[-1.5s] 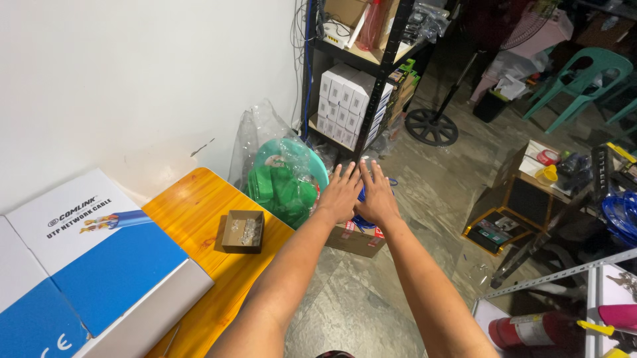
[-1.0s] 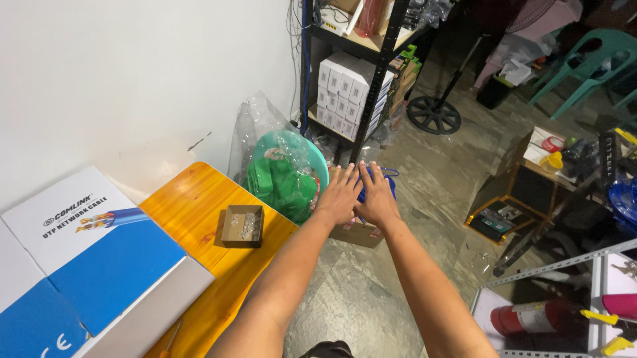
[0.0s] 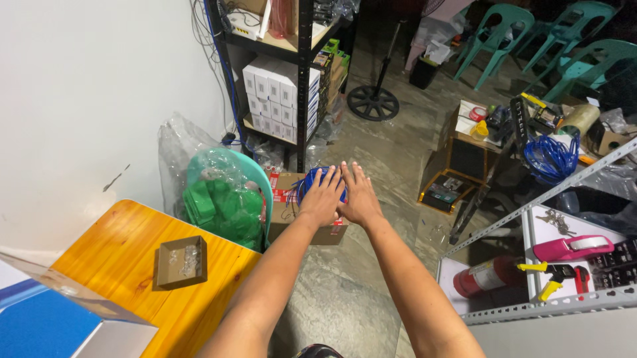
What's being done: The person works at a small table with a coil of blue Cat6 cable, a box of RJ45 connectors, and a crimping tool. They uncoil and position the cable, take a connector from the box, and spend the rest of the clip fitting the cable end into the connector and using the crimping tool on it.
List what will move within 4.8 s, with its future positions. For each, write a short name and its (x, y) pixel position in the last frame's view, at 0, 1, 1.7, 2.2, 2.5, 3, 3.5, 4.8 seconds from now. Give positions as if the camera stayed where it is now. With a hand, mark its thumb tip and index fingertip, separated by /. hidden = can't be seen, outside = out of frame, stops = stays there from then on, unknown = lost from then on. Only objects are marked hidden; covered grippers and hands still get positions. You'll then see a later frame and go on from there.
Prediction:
yellow-handled crimping tool: (535, 101) (535, 101) (535, 101) (535, 101) (535, 101) (535, 101) (535, 101) (467, 77)
left hand: (334, 212)/(341, 178) (397, 204)/(409, 169) (434, 152)/(444, 127) (451, 128)/(459, 107) (470, 120)/(476, 100) (496, 105)/(499, 90) (499, 101)/(505, 88) (456, 85)/(444, 81)
right hand: (336, 201)/(345, 163) (399, 195)/(416, 165) (438, 152)/(454, 134) (459, 131)/(475, 117) (478, 122)/(489, 110) (500, 111)/(510, 100) (517, 100)/(528, 96) (476, 92)/(470, 86)

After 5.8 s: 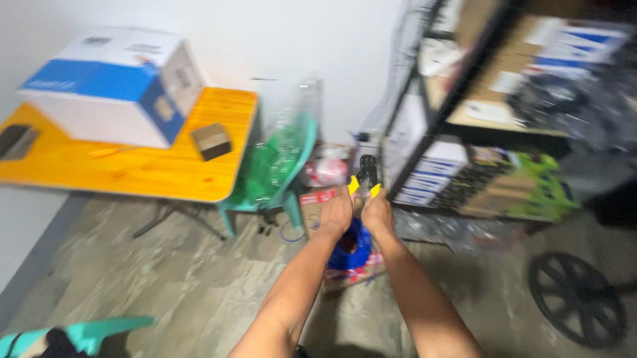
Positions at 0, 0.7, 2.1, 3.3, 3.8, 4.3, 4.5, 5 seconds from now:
yellow-handled crimping tool: (366, 179) (209, 164) (183, 91) (221, 137) (205, 148) (200, 129) (203, 128) (209, 136)
left hand: (356, 194)/(345, 194) (208, 183)/(196, 185) (179, 105)/(175, 106) (194, 131)/(200, 127) (181, 140)/(196, 128) (183, 137)/(197, 123) stops
right hand: (369, 195)/(379, 194) (220, 176)/(232, 170) (189, 106)/(202, 109) (219, 143)/(231, 147) (202, 152)/(217, 153) (197, 134)/(207, 136) (201, 134)/(210, 136) (206, 140)/(217, 143)

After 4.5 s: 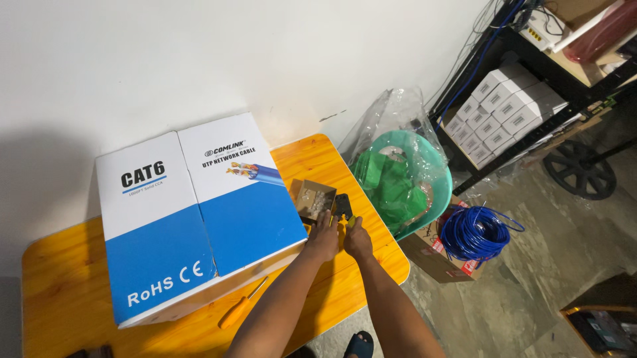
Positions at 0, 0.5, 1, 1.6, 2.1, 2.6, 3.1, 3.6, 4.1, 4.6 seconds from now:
yellow-handled crimping tool: (342, 213) (347, 217) (341, 212) (343, 210) (353, 186) (306, 153) (231, 166) (224, 171) stops
small open cardboard box of RJ45 connectors: (316, 201) (316, 201) (316, 201) (316, 201) (316, 201) (316, 201) (316, 201) (316, 201) (317, 196) (306, 142)
left hand: (337, 238)/(336, 213) (339, 234)/(337, 211) (337, 234)/(335, 210) (338, 230)/(334, 205) (347, 199)/(332, 183) (301, 167)/(290, 158) (225, 182)/(215, 178) (220, 186)/(209, 181) (223, 188)/(208, 181) (220, 183)/(209, 179)
right hand: (343, 221)/(354, 217) (348, 223)/(359, 219) (339, 220)/(352, 212) (342, 219)/(353, 209) (357, 197)/(367, 190) (309, 169)/(321, 161) (240, 181)/(253, 159) (279, 163)/(284, 163) (305, 218)/(303, 210) (318, 162)/(315, 158)

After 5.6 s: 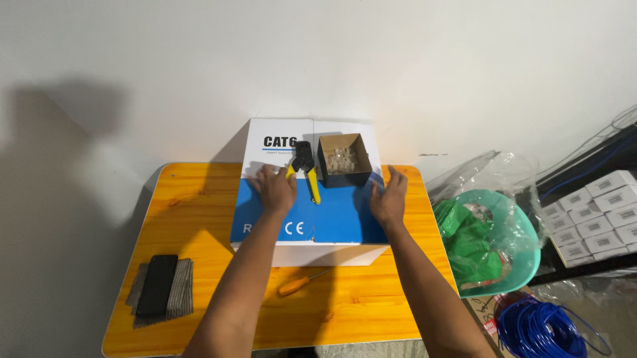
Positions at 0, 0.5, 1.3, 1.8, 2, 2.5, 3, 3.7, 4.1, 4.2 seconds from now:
yellow-handled crimping tool: (303, 165) (305, 166) (364, 177) (425, 201) (441, 210) (456, 231) (446, 223) (425, 207) (393, 189) (397, 191)
small open cardboard box of RJ45 connectors: (344, 159) (344, 159) (407, 179) (471, 218) (488, 233) (504, 264) (487, 257) (465, 230) (435, 205) (438, 206)
blue and white CAT6 cable carton: (312, 189) (316, 189) (371, 203) (429, 227) (440, 236) (448, 253) (439, 247) (440, 240) stops
left hand: (296, 176)/(286, 168) (298, 182)/(263, 163) (353, 193)/(323, 168) (406, 213)/(384, 180) (419, 220)/(399, 186) (431, 237)/(419, 198) (422, 225)/(417, 197) (400, 203)/(407, 189) (375, 188)/(376, 174) (379, 191)/(378, 177)
right hand: (373, 182)/(390, 165) (380, 193)/(388, 196) (436, 218)/(439, 222) (489, 267)/(496, 273) (500, 289)/(503, 295) (506, 325)/(510, 339) (482, 309)/(479, 330) (441, 256)/(454, 248) (416, 229)/(430, 226) (416, 228)/(429, 226)

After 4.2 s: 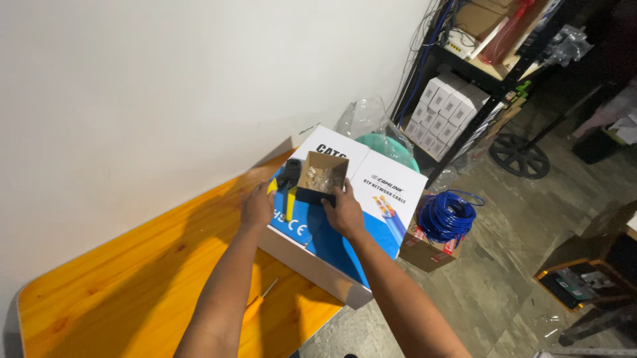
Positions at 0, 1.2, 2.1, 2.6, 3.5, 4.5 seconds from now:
yellow-handled crimping tool: (288, 182) (265, 183) stops
small open cardboard box of RJ45 connectors: (322, 178) (300, 181) stops
left hand: (275, 188)/(269, 176) (361, 213)/(362, 195) (364, 216)/(361, 198) (398, 250)/(402, 230) (434, 258)/(441, 234) (459, 223)/(462, 203)
right hand: (323, 202)/(332, 193) (370, 219)/(385, 205) (361, 232)/(368, 226) (397, 252)/(405, 234) (431, 255)/(439, 235) (460, 232)/(473, 211)

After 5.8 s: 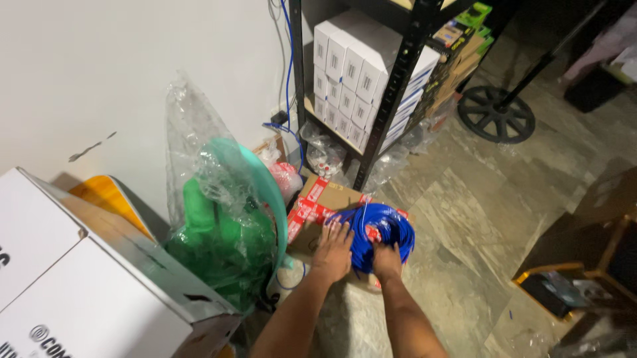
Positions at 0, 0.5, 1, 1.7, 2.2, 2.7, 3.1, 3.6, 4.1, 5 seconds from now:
coil of blue network cable: (378, 233) (377, 205) (396, 174) (298, 175) (213, 255) (182, 300) (160, 340) (182, 350) (189, 352) outside
left hand: (351, 252)/(352, 225) (366, 214)/(347, 199) (379, 136)/(397, 140) (250, 178)/(182, 144) (153, 238)/(153, 242) (119, 300)/(93, 274) (144, 264)/(137, 236) (162, 288)/(167, 281) (191, 262)/(202, 256) (149, 267)/(153, 260)
right hand: (372, 251)/(369, 234) (397, 204)/(404, 193) (397, 174)/(395, 165) (334, 191)/(327, 195) (240, 279)/(236, 275) (190, 308)/(203, 263) (131, 331)/(141, 290) (216, 260)/(237, 241) outside/(226, 337) (201, 341)/(219, 321)

